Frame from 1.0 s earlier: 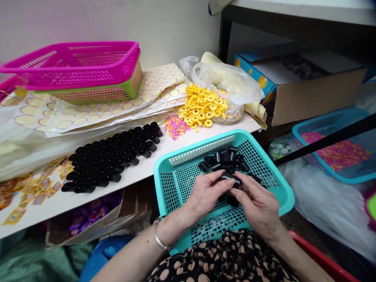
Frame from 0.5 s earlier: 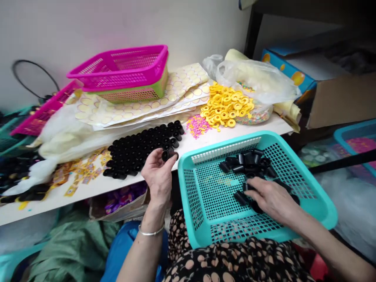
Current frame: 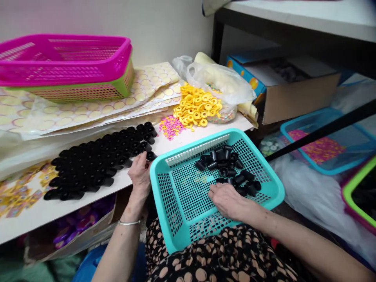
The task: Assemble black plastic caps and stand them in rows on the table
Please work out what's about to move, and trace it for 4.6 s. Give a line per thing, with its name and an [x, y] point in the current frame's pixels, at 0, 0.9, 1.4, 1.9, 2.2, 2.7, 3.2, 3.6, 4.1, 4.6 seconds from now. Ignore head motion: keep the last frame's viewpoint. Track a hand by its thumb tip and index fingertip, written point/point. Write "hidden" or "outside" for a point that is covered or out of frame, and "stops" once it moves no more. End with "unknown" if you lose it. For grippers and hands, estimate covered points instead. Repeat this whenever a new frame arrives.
black plastic cap: hidden [251, 179] [260, 174] [274, 175] [274, 178] [260, 177] [260, 179] [236, 202] [131, 170] [128, 160]
left hand: [152, 160]/[149, 153] [227, 193]/[233, 193] [216, 170]/[226, 164] [228, 175]/[229, 177] [231, 176]/[233, 175] [250, 179]/[251, 175] [253, 178]/[252, 175] [241, 204]/[241, 196] [139, 167]/[128, 163] [141, 163]/[137, 155]
right hand: [218, 201]/[214, 202] [254, 185]/[252, 178] [260, 181]/[261, 173] [275, 182]/[279, 170] [279, 184]/[276, 173] [262, 184]/[261, 172] [261, 186]/[261, 174] [236, 213]/[235, 198] [231, 175]/[230, 173] [226, 171]/[222, 166]

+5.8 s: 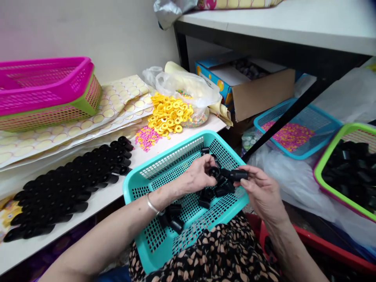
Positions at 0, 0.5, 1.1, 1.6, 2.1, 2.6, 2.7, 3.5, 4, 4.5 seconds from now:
black plastic cap: [238, 175] [232, 174] [168, 176] hidden hidden hidden hidden hidden hidden hidden
black plastic cap: hidden hidden hidden [216, 163] [224, 161] [240, 168] [242, 167] [233, 167] [229, 171] [142, 180]
black plastic cap insert: hidden hidden hidden hidden hidden hidden [212, 157] [216, 171] [215, 172] hidden
left hand: [216, 180]/[217, 169] [221, 185]/[222, 179] [178, 186]/[173, 172] unknown
right hand: [242, 180]/[242, 168] [235, 181]/[235, 168] [237, 181]/[239, 162] [220, 166]/[222, 171] [221, 162]/[220, 157] [245, 170]/[240, 163] [246, 168]/[241, 163] [233, 174]/[236, 160] [229, 176]/[230, 162] [211, 164]/[209, 154]

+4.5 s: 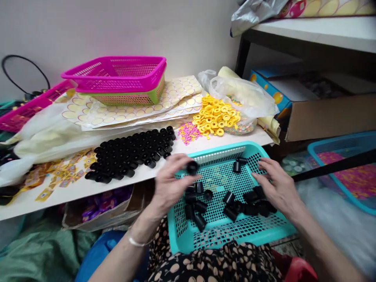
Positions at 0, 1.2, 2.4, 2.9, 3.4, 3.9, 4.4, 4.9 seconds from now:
black plastic cap: [167, 156] [167, 156] [167, 156] [167, 156] [167, 156] [167, 156] [160, 165] hidden
black plastic cap: [192, 167] [149, 164] hidden hidden hidden hidden hidden hidden
black plastic cap: hidden [264, 179] [264, 203] [242, 200] [143, 174] [138, 172] hidden hidden
left hand: [200, 178]/[195, 165] [157, 165]/[151, 159] [253, 213]/[248, 187] [253, 218]/[248, 187] [151, 174]/[142, 169] [144, 173]/[134, 170] [159, 171]/[137, 163] [162, 161]/[143, 154]
right hand: [254, 176]/[253, 165] [259, 187]/[260, 173] [271, 210]/[270, 193] [249, 216]/[246, 191] [284, 186]/[291, 178] [209, 182]/[208, 175] [159, 169]/[164, 152] [161, 158]/[167, 143]

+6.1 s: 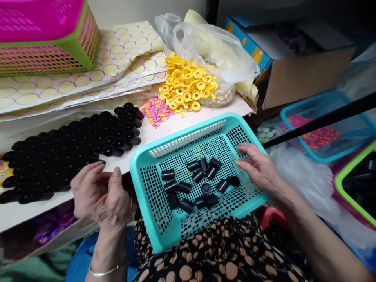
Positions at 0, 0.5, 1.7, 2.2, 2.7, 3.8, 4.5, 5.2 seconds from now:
teal plastic basket: [201, 180] [204, 180] [203, 186] [217, 191] [250, 190] [195, 207] stops
black plastic cap: hidden hidden hidden hidden hidden hidden [220, 199] [209, 197]
black plastic cap insert: hidden hidden hidden hidden hidden hidden [193, 182] [192, 190]
left hand: [122, 171]/[108, 167] [147, 175]/[143, 169] [140, 175]/[134, 171] [149, 168]/[139, 159] [203, 156]/[193, 139] [127, 189]/[122, 175] [176, 200]/[189, 193] [192, 192]/[188, 175]
right hand: [238, 163]/[235, 155] [240, 186]/[230, 178] [256, 171]/[257, 168] [286, 182]/[283, 175] [323, 197]/[327, 188] [220, 193]/[220, 196] [216, 208]/[208, 193] [203, 206]/[201, 187]

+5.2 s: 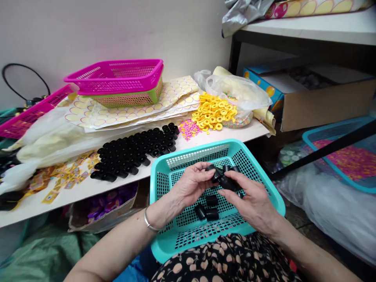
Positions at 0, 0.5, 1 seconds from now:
black plastic cap: [229, 184] [227, 185] [216, 186]
left hand: [217, 173]/[213, 166] [219, 180]/[213, 170] [220, 191]/[222, 190]
right hand: [224, 190]/[223, 176] [220, 189]/[222, 175] [209, 199]/[216, 174]

